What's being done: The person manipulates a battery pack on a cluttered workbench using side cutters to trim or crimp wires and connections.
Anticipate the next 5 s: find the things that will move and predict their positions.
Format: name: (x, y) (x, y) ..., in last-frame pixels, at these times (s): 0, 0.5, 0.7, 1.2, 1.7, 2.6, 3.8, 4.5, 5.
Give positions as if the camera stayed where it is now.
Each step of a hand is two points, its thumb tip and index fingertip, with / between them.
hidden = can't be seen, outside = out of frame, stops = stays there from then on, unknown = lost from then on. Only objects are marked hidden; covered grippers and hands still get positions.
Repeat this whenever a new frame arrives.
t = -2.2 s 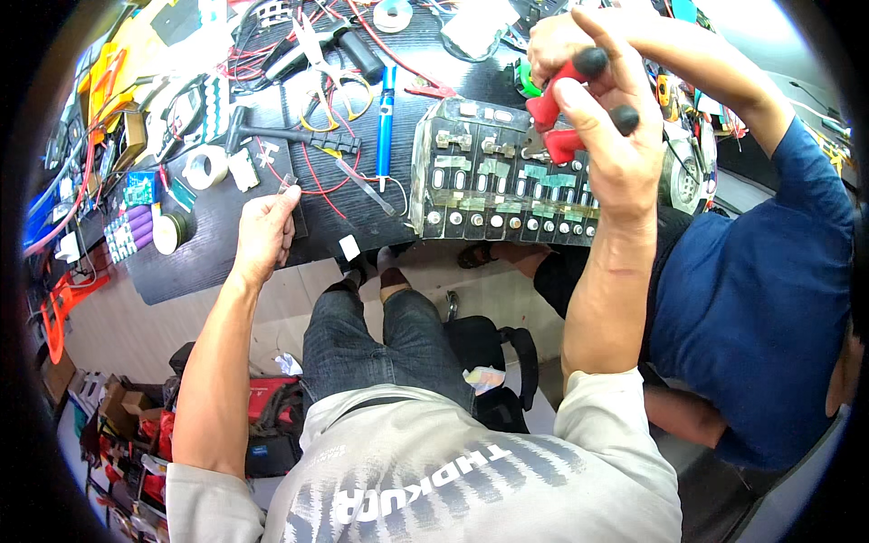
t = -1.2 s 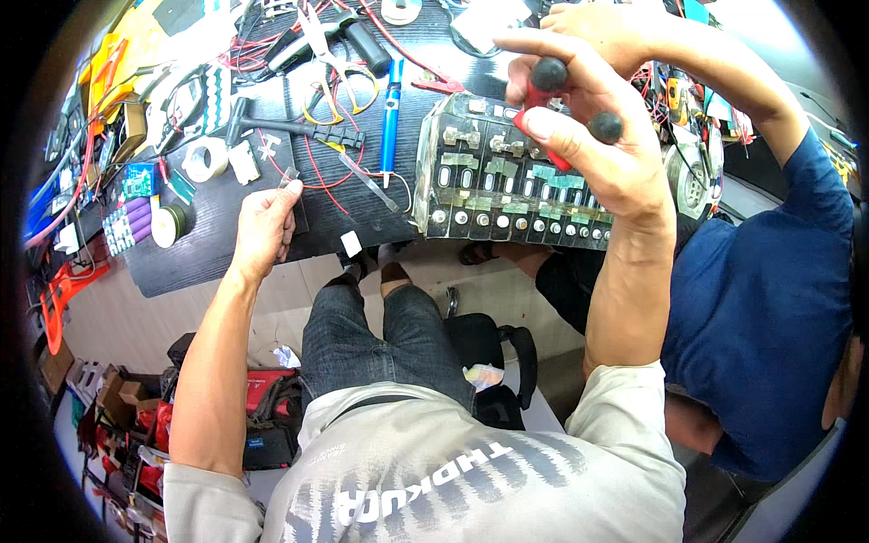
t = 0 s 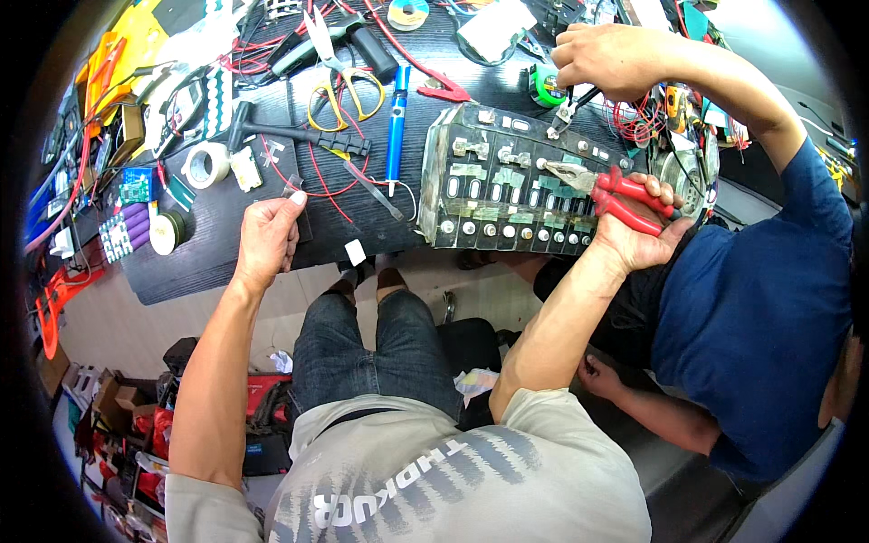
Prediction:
bent nickel battery tab: (550, 166) (550, 166) (550, 166) (550, 166) (549, 165) (549, 162) (563, 176) (560, 165) (571, 172)
right hand: (694, 226)/(680, 202) (695, 217)/(711, 159) (684, 215)/(713, 158) (653, 203)/(689, 160) (704, 187)/(699, 160) (678, 205)/(664, 197) (652, 221)/(686, 174) (708, 185)/(696, 176) (711, 228)/(723, 203)

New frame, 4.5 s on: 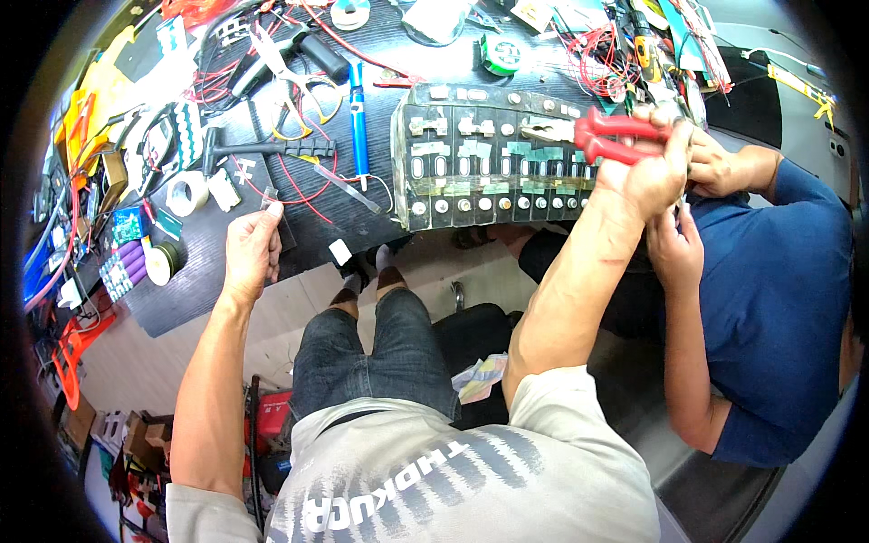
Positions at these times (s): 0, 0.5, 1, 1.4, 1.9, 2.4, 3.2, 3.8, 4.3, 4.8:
right hand: (688, 124)/(674, 116) (697, 164)/(707, 138) (654, 141)/(687, 103) (654, 126)/(672, 86) (663, 175)/(684, 141) (648, 172)/(682, 146) (630, 142)/(663, 118) (653, 134)/(676, 101) (628, 141)/(662, 101) (632, 73)/(638, 74)

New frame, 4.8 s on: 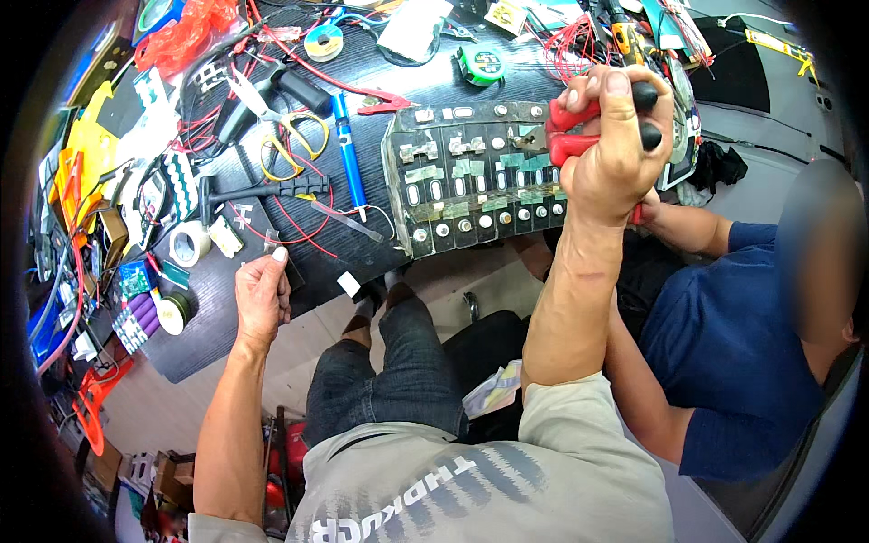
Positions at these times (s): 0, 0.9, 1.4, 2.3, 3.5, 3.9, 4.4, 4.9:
bent nickel battery tab: (521, 141) (522, 138) (520, 137) (514, 147) (526, 139) (529, 138) (468, 221) (400, 315)
left hand: (278, 246)/(276, 289) (278, 245)/(278, 286) (279, 246)/(279, 288) (279, 244)/(281, 284) (280, 242)/(282, 283) (281, 240)/(284, 282) (283, 239)/(283, 281) (283, 235)/(286, 275)
right hand: (614, 69)/(620, 69) (660, 90)/(651, 62) (660, 87)/(650, 61) (553, 76)/(571, 66) (660, 109)/(664, 76) (669, 132)/(676, 108) (652, 86)/(650, 94) (417, 423)/(428, 412)

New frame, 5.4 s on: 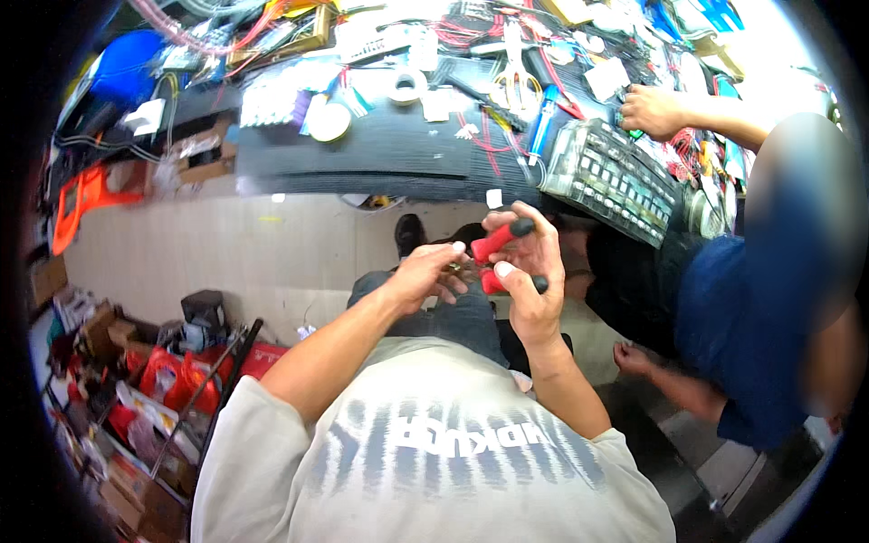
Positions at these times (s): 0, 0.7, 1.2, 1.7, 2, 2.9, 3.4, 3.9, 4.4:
left hand: (458, 243)/(468, 263) (402, 234)/(402, 229) (457, 181)/(482, 155) (449, 199)/(480, 163) unknown
right hand: (503, 267)/(516, 210) (581, 302)/(626, 239) (689, 282)/(731, 248) (665, 177)/(719, 147) (708, 203)/(751, 174) (633, 143)/(678, 112) (689, 143)/(719, 123) (667, 140)/(712, 121) (656, 162)/(702, 170)

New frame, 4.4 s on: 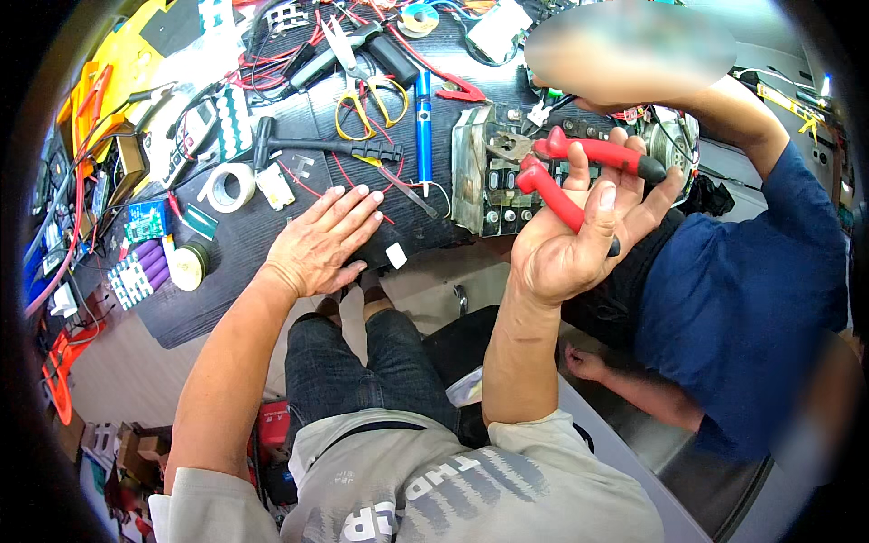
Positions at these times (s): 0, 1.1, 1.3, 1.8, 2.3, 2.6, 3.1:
left hand: (359, 268)/(379, 213) (338, 239)/(357, 189) (348, 244)/(367, 201) (291, 279)/(284, 240) (305, 291)/(301, 258) (306, 297)/(296, 273) (306, 292)/(295, 270)
right hand: (605, 188)/(678, 168) (500, 448)/(575, 391) (519, 471)/(587, 424) (513, 479)/(581, 439) (516, 472)/(572, 444) (508, 479)/(563, 446) (512, 476)/(566, 439)

